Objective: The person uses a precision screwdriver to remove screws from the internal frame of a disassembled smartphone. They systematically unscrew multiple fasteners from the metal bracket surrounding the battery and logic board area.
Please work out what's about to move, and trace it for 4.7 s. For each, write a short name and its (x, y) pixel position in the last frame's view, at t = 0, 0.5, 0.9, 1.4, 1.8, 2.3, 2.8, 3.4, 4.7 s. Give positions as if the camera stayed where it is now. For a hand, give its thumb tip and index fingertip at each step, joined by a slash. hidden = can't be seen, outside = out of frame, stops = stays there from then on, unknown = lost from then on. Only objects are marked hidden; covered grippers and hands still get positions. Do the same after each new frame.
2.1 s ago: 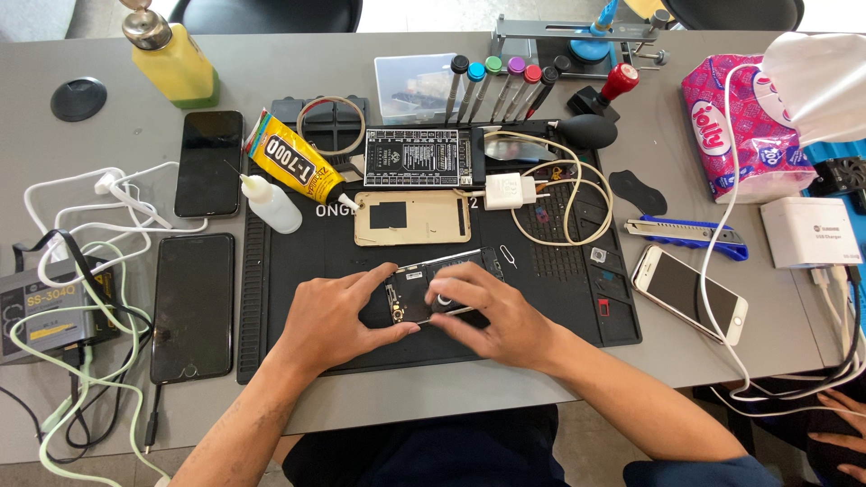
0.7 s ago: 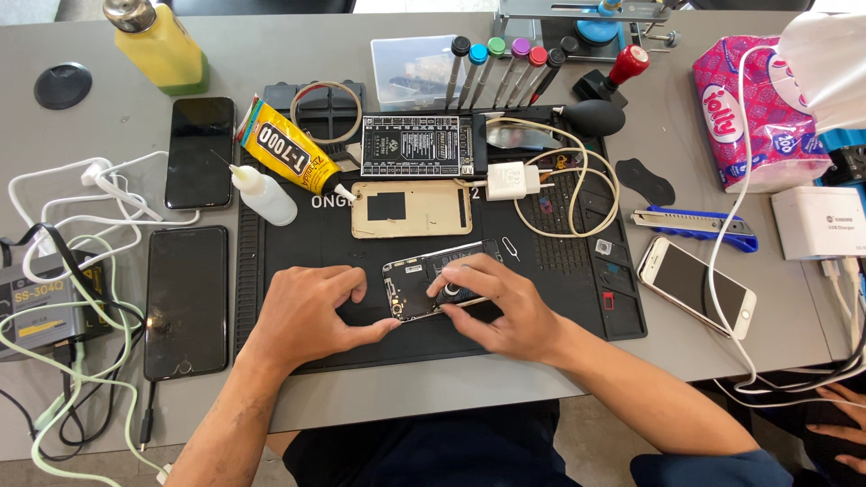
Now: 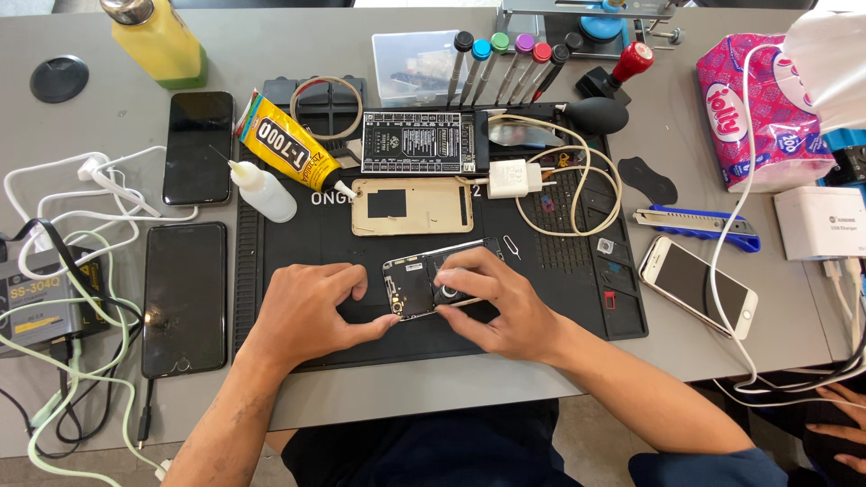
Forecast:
black precision screwdriver with silver rings: (447, 292) (446, 290) (447, 291) (454, 279) (453, 281) (453, 283) (453, 282) (446, 291) (455, 269)
left hand: (392, 316)/(351, 302) (392, 314)/(352, 303) (392, 314)/(354, 302) (394, 320)/(361, 299) (393, 320)/(368, 294) (393, 318)/(368, 293) (393, 318)/(368, 293) (391, 317)/(368, 293) (413, 323)/(395, 318)
right hand: (443, 305)/(431, 272) (445, 305)/(434, 267) (453, 298)/(432, 270) (453, 295)/(458, 243) (453, 298)/(455, 246) (452, 299)/(452, 249) (452, 299)/(452, 252) (442, 315)/(424, 292) (450, 289)/(458, 221)

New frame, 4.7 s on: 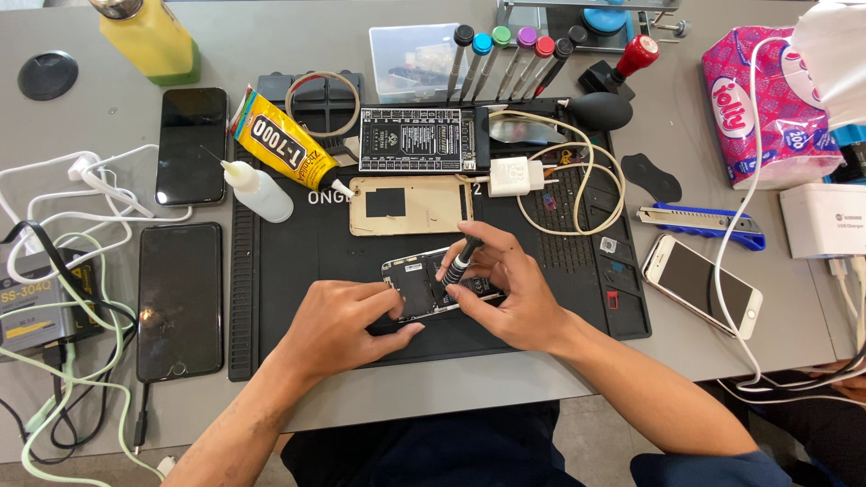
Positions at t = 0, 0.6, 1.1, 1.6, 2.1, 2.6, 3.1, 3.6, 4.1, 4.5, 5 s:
black precision screwdriver with silver rings: (456, 269) (456, 267) (451, 266) (467, 253) (467, 255) (462, 258) (464, 257) (464, 257) (452, 287) (435, 301) (418, 303)
left hand: (413, 325)/(394, 320) (411, 324)/(387, 322) (418, 312)/(418, 309) (347, 258)/(349, 258) (330, 242)/(334, 243) (362, 263)/(344, 234) (364, 263)/(353, 232) (364, 263)/(351, 251) (403, 332)/(400, 261) (395, 327)/(396, 259) (385, 328)/(388, 262)
right hand: (451, 290)/(459, 220) (451, 286)/(460, 215) (446, 286)/(468, 211) (462, 270)/(498, 199) (464, 273)/(489, 208) (463, 273)/(482, 216) (463, 272)/(479, 216) (464, 276)/(477, 220) (442, 303)/(448, 260) (427, 313)/(427, 277) (410, 314)/(408, 279)

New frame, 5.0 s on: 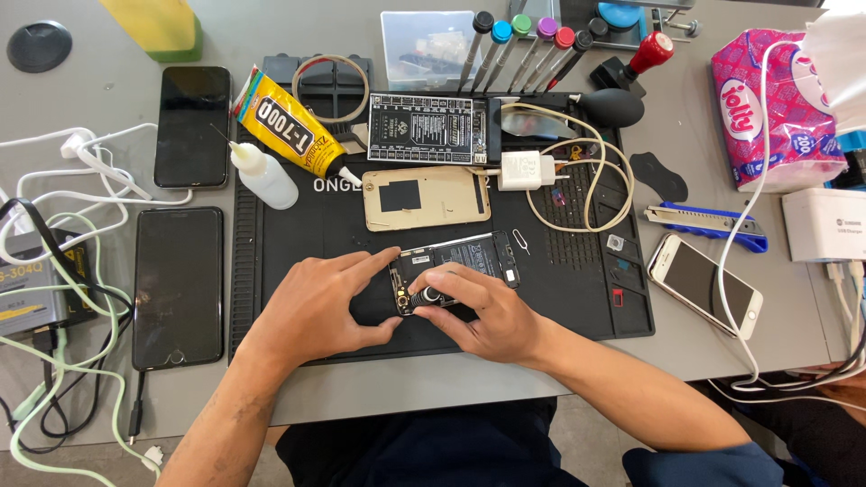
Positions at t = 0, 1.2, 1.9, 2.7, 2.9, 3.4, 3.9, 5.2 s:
right hand: (418, 308)/(420, 272) (411, 318)/(392, 295) (411, 318)/(394, 278) (416, 314)/(402, 280) (416, 319)/(397, 286) (413, 319)/(394, 291) (413, 314)/(393, 285) (415, 312)/(402, 278)

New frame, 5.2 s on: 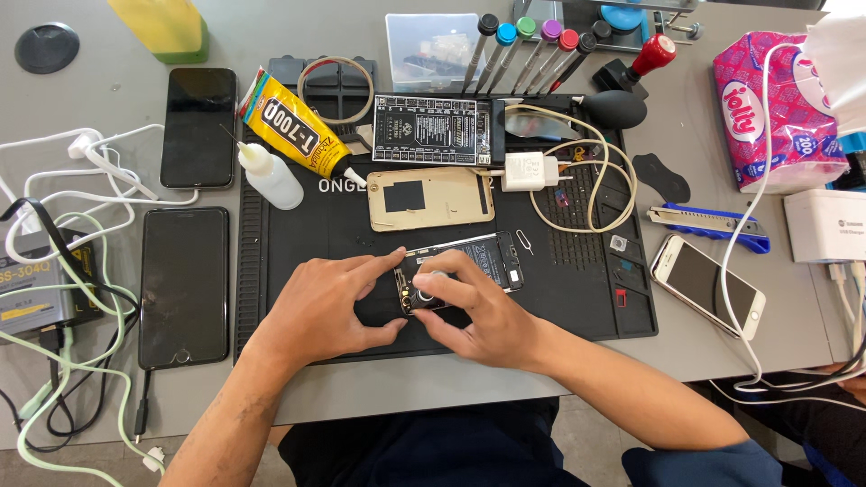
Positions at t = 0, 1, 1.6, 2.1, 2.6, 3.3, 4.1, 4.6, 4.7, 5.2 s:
black precision screwdriver with silver rings: (424, 295) (426, 293) (427, 290) (439, 272) (447, 263) (478, 248) (516, 225) (489, 245) (490, 245) (449, 268)
left hand: (394, 324)/(401, 255) (393, 319)/(400, 258) (393, 319)/(399, 257) (390, 319)/(400, 256) (398, 297)/(406, 295) (347, 235)/(349, 240) (381, 260)/(374, 242) (372, 263)/(356, 241) (377, 266)/(359, 242) (414, 318)/(403, 254)
right hand: (420, 312)/(407, 277) (418, 310)/(411, 270) (421, 307)/(412, 266) (436, 291)/(460, 221) (439, 284)/(480, 214) (467, 263)/(514, 196) (499, 245)/(560, 187) (477, 258)/(512, 211) (477, 257)/(511, 213) (431, 281)/(450, 246)

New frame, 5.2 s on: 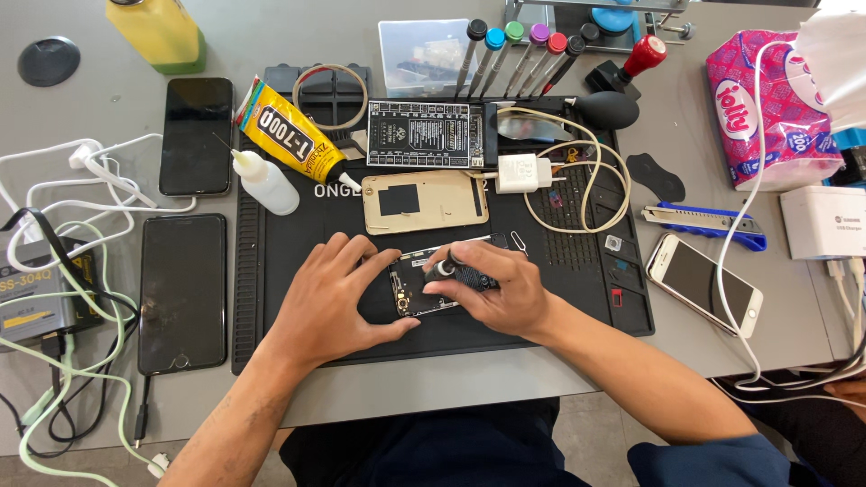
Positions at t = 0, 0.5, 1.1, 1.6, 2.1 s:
black precision screwdriver with silver rings: (442, 269) (424, 261) (407, 238) (472, 216) (437, 239)
left hand: (410, 320)/(398, 257) (399, 319)/(389, 257) (399, 320)/(360, 294) (404, 313)/(390, 251) (407, 312)/(401, 254)
right hand: (425, 283)/(443, 247) (410, 276)/(425, 237) (396, 250)/(406, 211) (462, 233)/(498, 178) (428, 249)/(449, 208)

